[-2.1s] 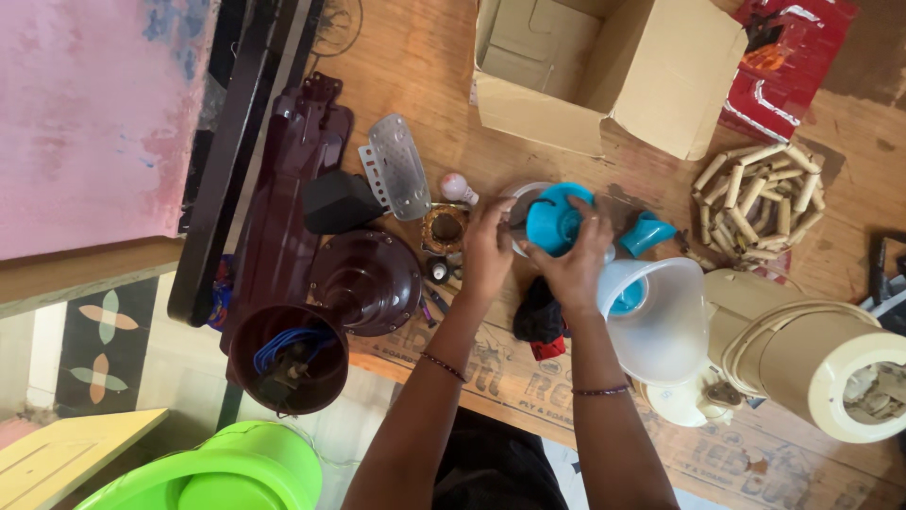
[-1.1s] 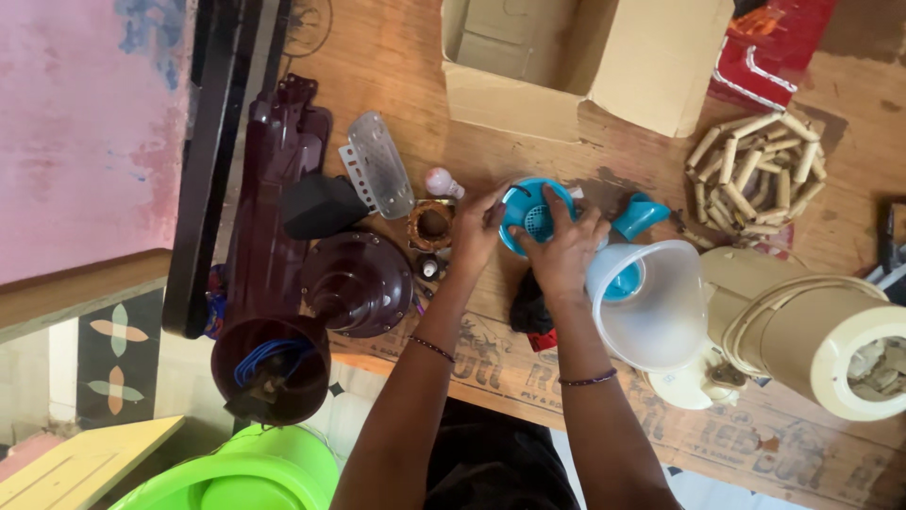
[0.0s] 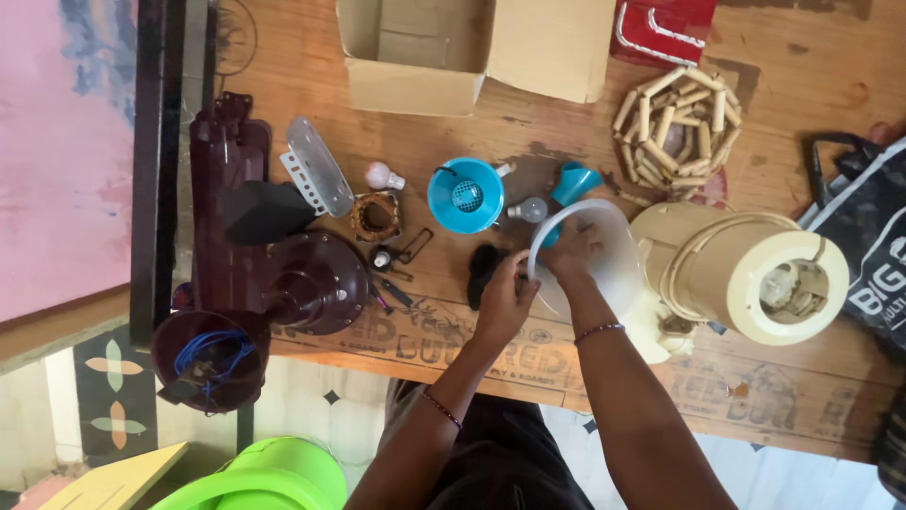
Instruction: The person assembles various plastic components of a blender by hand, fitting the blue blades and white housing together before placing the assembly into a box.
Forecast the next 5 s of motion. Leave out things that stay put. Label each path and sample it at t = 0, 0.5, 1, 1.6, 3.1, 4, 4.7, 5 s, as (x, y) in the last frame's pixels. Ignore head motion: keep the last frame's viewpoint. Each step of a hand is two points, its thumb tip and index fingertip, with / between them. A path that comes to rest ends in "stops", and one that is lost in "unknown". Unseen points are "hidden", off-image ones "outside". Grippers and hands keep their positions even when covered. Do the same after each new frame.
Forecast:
large translucent white container: (586, 259) (599, 273) (599, 273) (589, 277) (603, 406) outside outside outside
blue dome cap: (552, 238) (559, 403) (553, 317) stops
black and red cloth: (484, 275) (512, 289) (508, 296) (579, 329) (673, 339) outside outside outside
left hand: (536, 281)/(524, 253) (519, 285)/(502, 256) (524, 230)/(523, 216) (532, 259)/(532, 240) (598, 290)/(589, 268) (479, 389)/(528, 368) outside outside
right hand: (535, 247)/(571, 217) (555, 417)/(548, 368) (503, 328)/(516, 313) (600, 358)/(593, 333) (638, 384)/(654, 340) outside/(897, 312) (737, 428)/(851, 418) outside

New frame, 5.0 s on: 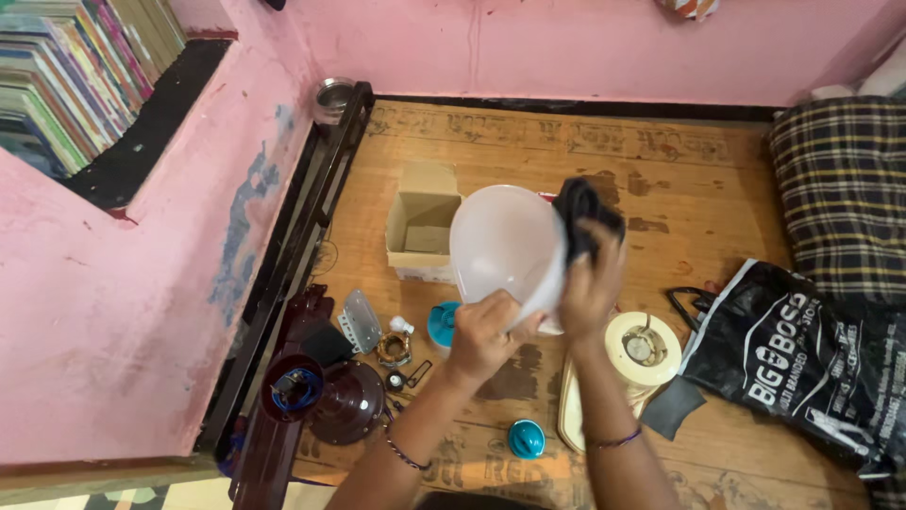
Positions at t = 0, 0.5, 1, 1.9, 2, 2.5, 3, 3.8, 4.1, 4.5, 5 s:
large translucent white container: (508, 255) (574, 248) (555, 281) (503, 259) (514, 256) (382, 192) (352, 206) (409, 198) (414, 211) (414, 215) (416, 235)
black and red cloth: (583, 220) (651, 252) (660, 285) (537, 302) (528, 304) (486, 309) (498, 332) stops
open cardboard box: (423, 231) (423, 231) (423, 231) (423, 231) (423, 231) (423, 231) (423, 231) (423, 231) (423, 231) (423, 231) (408, 208)
left hand: (529, 301)/(513, 300) (522, 343)/(520, 268) (511, 317)/(478, 268) (479, 312)/(464, 270) (489, 310)/(477, 268) (376, 247)/(355, 248) (341, 263)/(324, 267) (398, 228)/(396, 234) (410, 245)/(397, 243) (447, 273)/(450, 265) (452, 291)/(447, 281)
right hand: (590, 251)/(591, 231) (606, 250)/(636, 229) (649, 311)/(654, 308) (487, 281)/(478, 252) (481, 275)/(486, 244) (491, 320)/(489, 307) (472, 320)/(468, 306) (470, 323)/(463, 315) (469, 320)/(466, 316) (471, 327)/(474, 327) (473, 320)/(476, 321)

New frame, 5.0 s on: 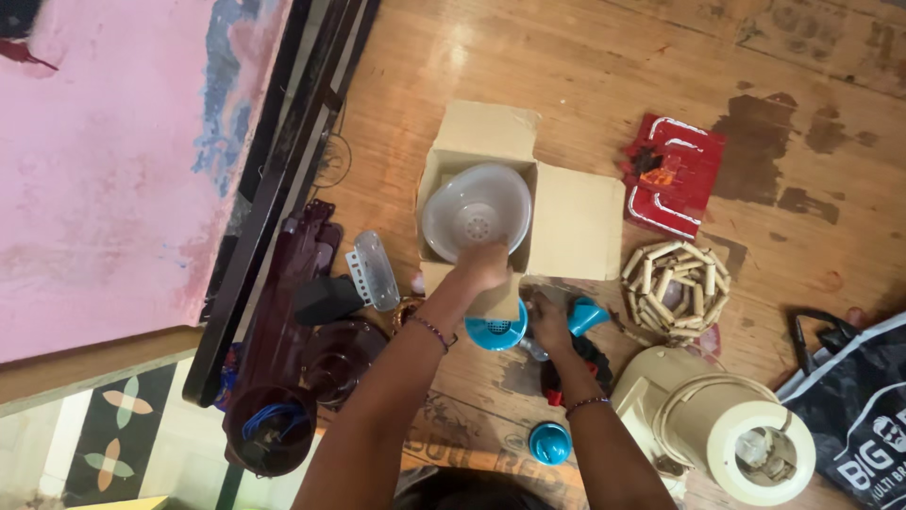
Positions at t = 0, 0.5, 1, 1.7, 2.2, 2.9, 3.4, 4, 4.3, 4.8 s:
blue strainer lid: (495, 327) (495, 327) (543, 364) (508, 224) (483, 223) (472, 210) stops
small clear jug with handle: (495, 327) (495, 327) (544, 360) (488, 225) (485, 226) (479, 210) stops
open cardboard box: (478, 211) (481, 209) (484, 209) (485, 216) (488, 216) (492, 210) (489, 211) (491, 198) stops
left hand: (509, 267)/(504, 243) (505, 245)/(507, 242) (526, 263)/(508, 211) (428, 208)/(447, 207) (472, 206)/(454, 199) (440, 231)/(438, 220) (450, 242)/(424, 212) (435, 217)/(421, 201) (436, 216)/(432, 198) (451, 266)/(452, 244)
right hand: (527, 300)/(529, 297) (524, 307)/(527, 300) (579, 339)/(582, 340) (554, 206)/(552, 217) (528, 206)/(524, 201) (532, 221)/(521, 195) (542, 213)/(543, 183) (552, 215)/(562, 190) (528, 244)/(551, 207) (593, 294)/(597, 287)

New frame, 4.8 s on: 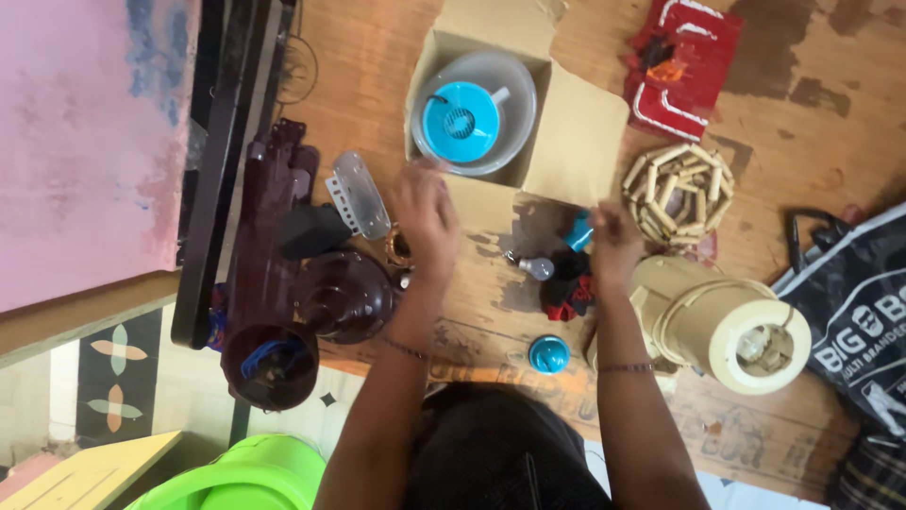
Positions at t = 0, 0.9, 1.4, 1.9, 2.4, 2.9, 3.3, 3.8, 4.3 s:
blue dome cap: (548, 354) (548, 354) (548, 354) (548, 354) (548, 354) (548, 354) (548, 354) (558, 341) (631, 395)
blue plastic spout: (579, 232) (605, 229) (666, 280) outside outside (513, 361) (514, 327) (529, 344) (529, 344)
black and red cloth: (568, 286) (637, 328) (746, 374) outside outside (653, 468) (665, 448) (682, 455) outside
left hand: (441, 190)/(442, 165) (573, 245)/(580, 211) (628, 291)/(625, 285) (668, 509)/outside (558, 467)/(539, 466) (511, 359)/(512, 337) (529, 323)/(536, 308) (557, 357)/(572, 347) (613, 366)/(603, 332)
right hand: (596, 216)/(600, 209) (610, 340)/(615, 328) (661, 350)/(666, 335) (696, 408)/(671, 389) (612, 370)/(617, 361) (642, 365)/(640, 364) (646, 381)/(647, 377) (659, 386)/(661, 378) (660, 399)/(667, 374)

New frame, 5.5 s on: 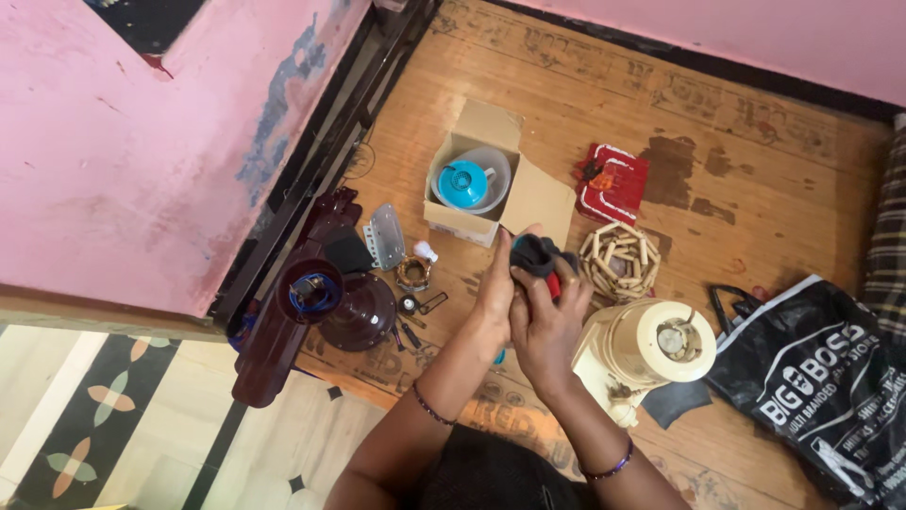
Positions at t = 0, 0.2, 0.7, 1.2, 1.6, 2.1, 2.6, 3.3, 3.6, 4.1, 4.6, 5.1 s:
blue dome cap: (517, 261) (507, 255) (487, 242) (501, 253) (496, 240) (494, 246) (517, 267) (514, 243) (508, 249) (516, 248) (537, 250) (556, 322)
black and red cloth: (538, 264) (539, 241) (522, 266) (563, 231) (550, 273) (544, 246) (573, 233) (545, 266) (556, 285) (548, 268) (572, 262) (569, 275)
left hand: (500, 235)/(540, 233) (506, 237)/(541, 240) (466, 208)/(505, 198) (477, 212)/(516, 200) (462, 205)/(497, 193) (466, 218)/(496, 207) (481, 224)/(523, 217) (507, 222)/(546, 231) (490, 199)/(525, 213) (511, 209)/(545, 223) (526, 240)/(546, 218) (569, 328)/(589, 271)
right hand: (520, 289)/(523, 269) (524, 250)/(531, 237) (501, 296)/(499, 285) (559, 246)/(561, 231) (535, 292)/(533, 274) (529, 275)/(530, 259) (583, 238)/(585, 223) (536, 290)/(524, 266) (541, 304)/(536, 293) (532, 297)/(543, 268) (553, 268)/(587, 237) (578, 240)/(546, 246)

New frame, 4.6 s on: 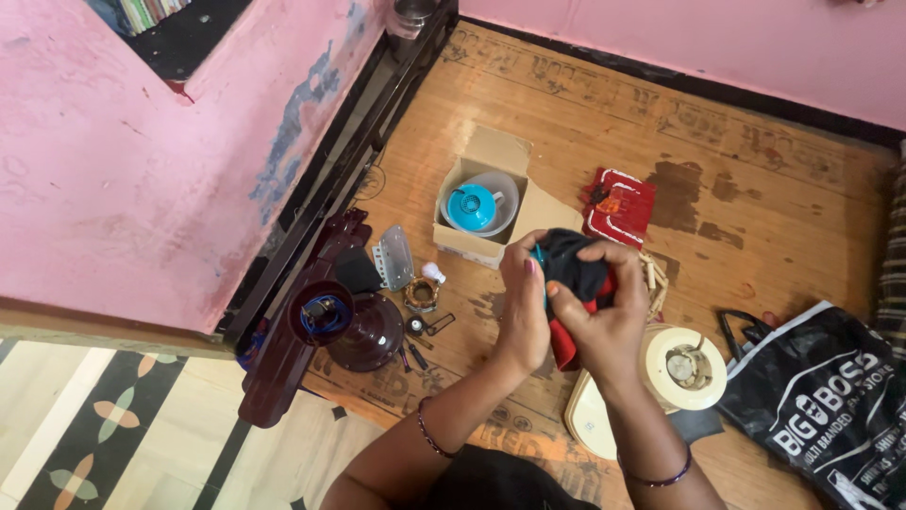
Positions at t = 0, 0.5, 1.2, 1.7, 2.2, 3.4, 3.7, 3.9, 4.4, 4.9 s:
blue dome cap: (539, 266) (557, 334) (507, 279) (510, 288) (453, 284) (438, 325) (451, 323) (465, 317) (474, 301) (470, 299)
blue plastic spout: (498, 372) (498, 372) (498, 372) (498, 372) (498, 372) (483, 323) (483, 306) (496, 305) (504, 295) (493, 276)
black and red cloth: (573, 279) (570, 293) (576, 314) (536, 283) (551, 304) (561, 355) stops
left hand: (528, 259)/(547, 238) (571, 345)/(590, 290) (463, 236)/(509, 235) (490, 238)/(535, 248) (425, 255)/(450, 257) (417, 311)/(431, 305) (431, 308)/(440, 301) (443, 299)/(461, 291) (448, 277)/(481, 276) (453, 279)/(478, 281)
right hand: (554, 286)/(587, 256) (578, 260)/(547, 265) (569, 322)/(596, 290) (541, 309)/(558, 275) (558, 323)/(554, 310) (505, 335)/(502, 328) (502, 336)/(498, 326) (504, 345)/(499, 336) (507, 344)/(502, 336) (500, 316)/(501, 308)

